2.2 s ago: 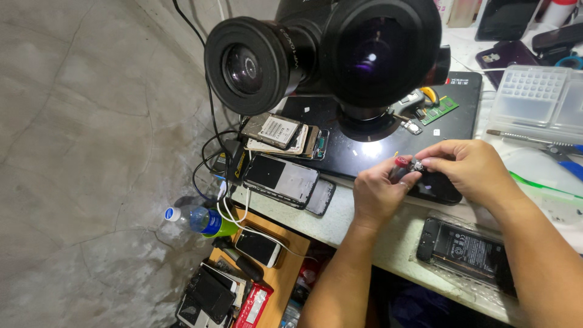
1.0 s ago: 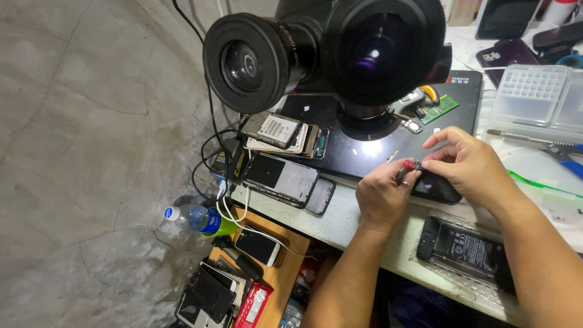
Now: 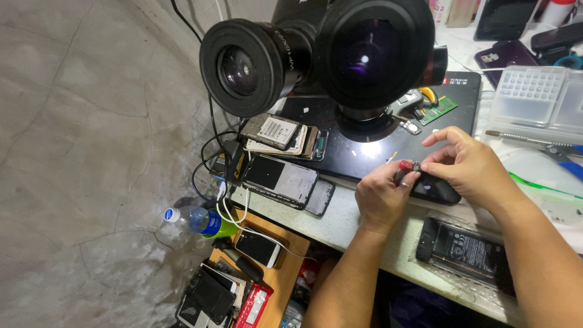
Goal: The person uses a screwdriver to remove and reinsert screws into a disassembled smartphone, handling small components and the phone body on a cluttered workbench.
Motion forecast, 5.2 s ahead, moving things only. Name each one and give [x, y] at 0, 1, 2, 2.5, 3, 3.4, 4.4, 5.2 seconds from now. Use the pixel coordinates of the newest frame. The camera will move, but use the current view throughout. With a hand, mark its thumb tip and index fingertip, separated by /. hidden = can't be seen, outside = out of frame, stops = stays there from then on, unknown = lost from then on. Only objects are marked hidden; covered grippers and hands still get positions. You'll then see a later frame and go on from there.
precision screwdriver with red cap: [404, 170] [402, 169] [426, 200] [449, 222] [450, 222] [451, 224] [442, 215] [440, 215]
left hand: [419, 172]/[410, 164] [416, 171]/[407, 161] [416, 200]/[404, 180] [440, 228]/[427, 209] [446, 230]/[437, 210] [450, 230]/[442, 213] [453, 220]/[432, 187] [454, 220]/[426, 191]
right hand: [425, 166]/[425, 147] [429, 168]/[432, 146] [487, 225]/[487, 215] [493, 224]/[491, 211] [492, 223]/[492, 210] [491, 223]/[491, 211] [485, 227]/[492, 216] [490, 226]/[495, 217]

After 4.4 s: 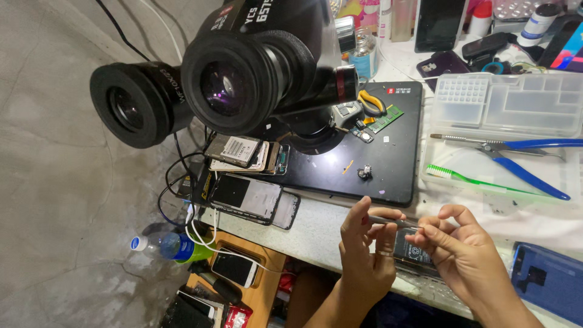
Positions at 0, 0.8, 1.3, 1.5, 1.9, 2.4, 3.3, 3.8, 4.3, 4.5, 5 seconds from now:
precision screwdriver with red cap: [390, 221] [388, 222] [351, 211] [359, 217] [369, 219] [372, 227] [378, 222] [377, 220] [377, 215] [381, 217] [343, 212]
left hand: [393, 226]/[368, 197] [394, 226]/[364, 200] [356, 212]/[329, 186] [363, 219]/[351, 197] [375, 218]/[366, 198] [379, 219]/[377, 199] [394, 203]/[400, 190] [379, 212]/[393, 189] [382, 209]/[384, 187] [388, 207]/[382, 188] [343, 204]/[320, 190]
right hand: [434, 228]/[440, 217] [437, 227]/[442, 217] [429, 231]/[424, 222] [413, 260]/[395, 239] [423, 276]/[390, 240] [422, 275]/[389, 239] [411, 270]/[388, 240] [411, 270]/[388, 239] [390, 233]/[394, 224] [388, 226]/[389, 218] [476, 206]/[479, 190]

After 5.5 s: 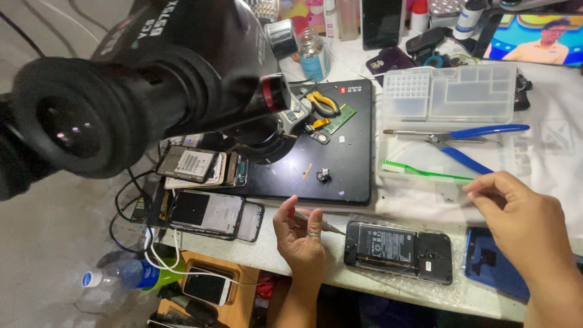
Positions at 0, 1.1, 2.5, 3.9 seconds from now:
clear plastic box with hinged lid: [449, 126] [449, 126] [449, 130] [451, 148]
right hand: [477, 196]/[476, 189] [479, 200]/[471, 187] [496, 108]/[485, 64] [500, 86]/[487, 71]

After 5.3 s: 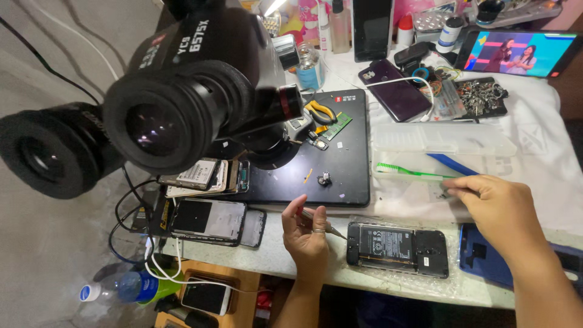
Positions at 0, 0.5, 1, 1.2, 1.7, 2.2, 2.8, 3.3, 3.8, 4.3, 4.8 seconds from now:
right hand: [463, 190]/[450, 181] [471, 195]/[463, 181] [467, 204]/[450, 191] [478, 203]/[465, 193] [474, 201]/[455, 192] [493, 198]/[475, 191] [469, 204]/[469, 192] [468, 211]/[463, 191] [457, 205]/[463, 201] [455, 206]/[458, 204] [456, 207]/[458, 203]

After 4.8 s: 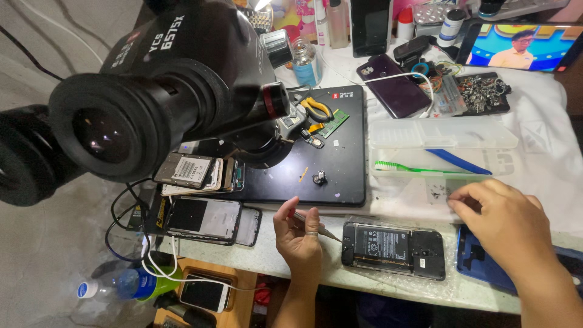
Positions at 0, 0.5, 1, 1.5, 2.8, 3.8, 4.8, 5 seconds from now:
precision screwdriver with red cap: [314, 226] [313, 226] [314, 226] [314, 226] [314, 227] [313, 230] [352, 244] [353, 246]
left hand: [316, 212]/[299, 200] [315, 212]/[298, 200] [316, 212]/[300, 199] [316, 212]/[299, 199] [316, 213]/[299, 200] [312, 216]/[293, 204] [355, 253]/[322, 236] [354, 258]/[321, 240]
right hand: [456, 206]/[458, 202] [462, 196]/[465, 190] [447, 189]/[451, 182] [465, 194]/[467, 189] [478, 196]/[475, 185] [459, 195]/[465, 194] [391, 239]/[385, 242] [391, 239]/[385, 242]

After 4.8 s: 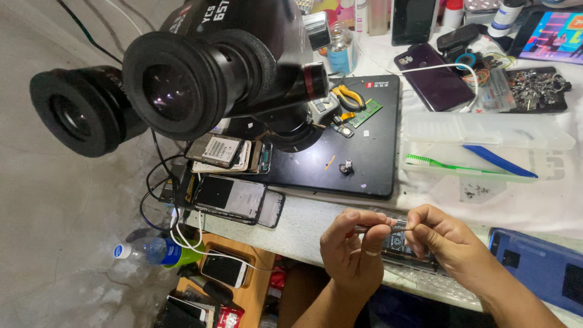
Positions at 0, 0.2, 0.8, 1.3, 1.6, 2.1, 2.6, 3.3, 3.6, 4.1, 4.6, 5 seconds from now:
precision screwdriver with red cap: [379, 228] [379, 229] [379, 225] [379, 228] [372, 226] [350, 213] [352, 221] [363, 216] [364, 216] [364, 208] [363, 209] [361, 213]
left hand: [384, 233]/[353, 213] [382, 238]/[352, 217] [383, 231]/[359, 205] [383, 232]/[359, 208] [377, 231]/[349, 206] [358, 209]/[345, 185] [360, 206]/[348, 182] [367, 206]/[365, 181] [367, 206]/[367, 181] [371, 202]/[366, 176] [373, 198]/[371, 173] [371, 207]/[380, 188]
right hand: [418, 228]/[411, 231] [417, 228]/[411, 231] [417, 223]/[411, 224] [416, 224]/[411, 229] [416, 223]/[407, 223] [382, 259]/[375, 232] stops

